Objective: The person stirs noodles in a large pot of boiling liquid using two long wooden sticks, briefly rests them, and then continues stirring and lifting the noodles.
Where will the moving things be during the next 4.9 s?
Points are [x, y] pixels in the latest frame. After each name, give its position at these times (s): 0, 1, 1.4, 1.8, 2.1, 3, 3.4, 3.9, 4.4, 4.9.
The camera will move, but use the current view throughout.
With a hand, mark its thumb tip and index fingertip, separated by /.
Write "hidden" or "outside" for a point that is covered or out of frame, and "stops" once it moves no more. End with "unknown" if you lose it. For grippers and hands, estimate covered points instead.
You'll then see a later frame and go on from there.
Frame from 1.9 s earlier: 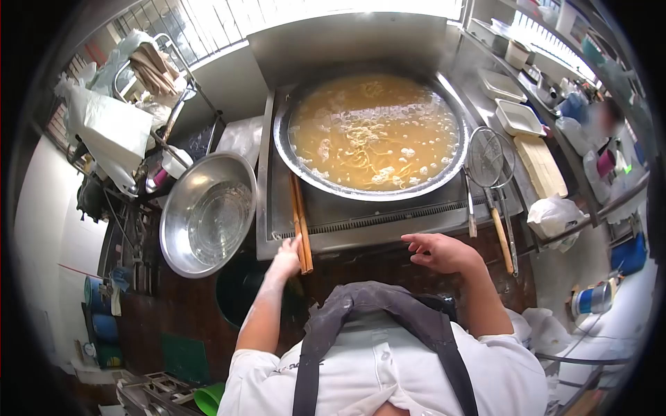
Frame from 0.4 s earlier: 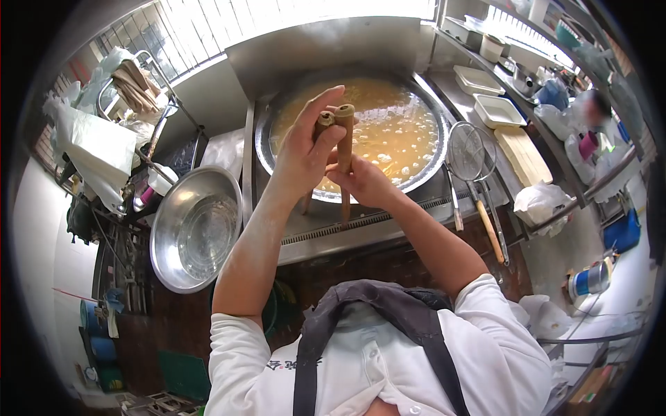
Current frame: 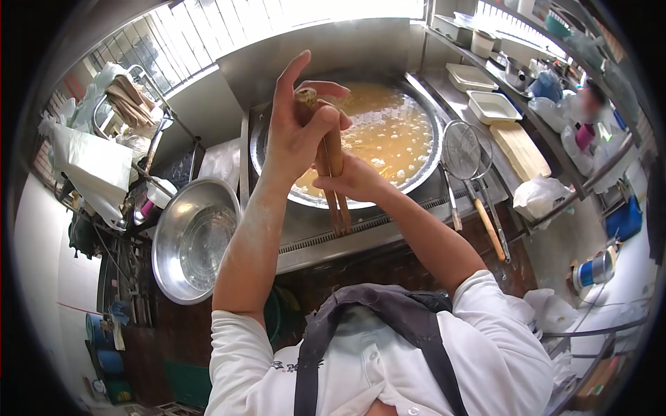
pair of long wooden sticks: [330, 166] [304, 157] [287, 159] [293, 154] [306, 150] [314, 153] [324, 154] [329, 159] [329, 163] [340, 156]
left hand: [335, 103]/[321, 64] [304, 97]/[300, 98] [277, 95]/[276, 101] [283, 89]/[281, 96] [303, 84]/[301, 92] [308, 85]/[309, 92] [323, 88]/[322, 94] [321, 92]/[319, 98] [322, 98]/[320, 103] [342, 90]/[341, 98]
right hand: [316, 182]/[316, 155] [286, 166]/[292, 160] [275, 166]/[282, 163] [278, 162]/[286, 157] [289, 156]/[293, 149] [294, 160]/[300, 155] [302, 160]/[309, 159] [354, 157]/[342, 122] [395, 67]/[403, 42] [317, 166]/[316, 147]

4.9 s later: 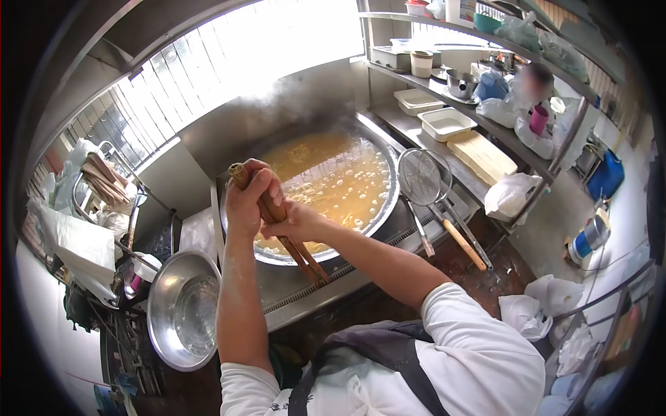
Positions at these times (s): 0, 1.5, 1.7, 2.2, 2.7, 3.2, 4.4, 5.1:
pair of long wooden sticks: [281, 226] [273, 225] [274, 225] [273, 223] [276, 225] [274, 226] [261, 257] [243, 298]
left hand: [266, 170]/[268, 176] [266, 176]/[269, 183] [267, 177]/[270, 183] [264, 173]/[270, 181] [266, 177]/[270, 184] [265, 178]/[270, 183] [264, 203]/[260, 206] [298, 317]/[291, 313]
right hand: [266, 237]/[264, 219] [263, 228]/[267, 227] [263, 228]/[268, 227] [263, 226]/[267, 223] [263, 229]/[268, 225] [263, 230]/[267, 228] [258, 246]/[257, 242] [281, 282]/[282, 287]

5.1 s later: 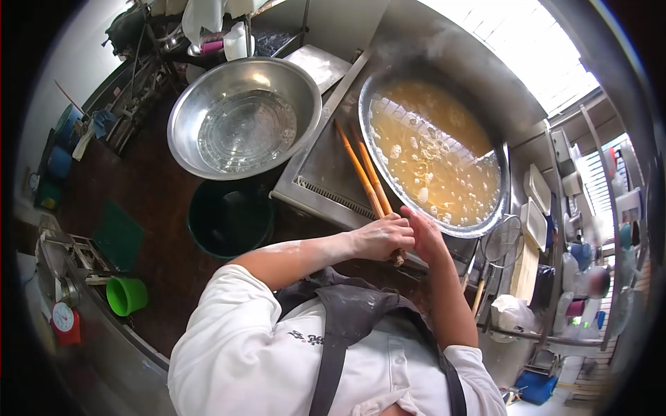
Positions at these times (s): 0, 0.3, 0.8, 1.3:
pair of long wooden sticks: [369, 187] [360, 175] [363, 182] [338, 163]
left hand: [402, 257]/[405, 250] [363, 256]/[374, 243] [239, 164]/[252, 171] [351, 212]/[356, 227]
right hand: [410, 211]/[398, 212] [377, 225]/[376, 230] [373, 261]/[379, 256] [335, 225]/[342, 228]

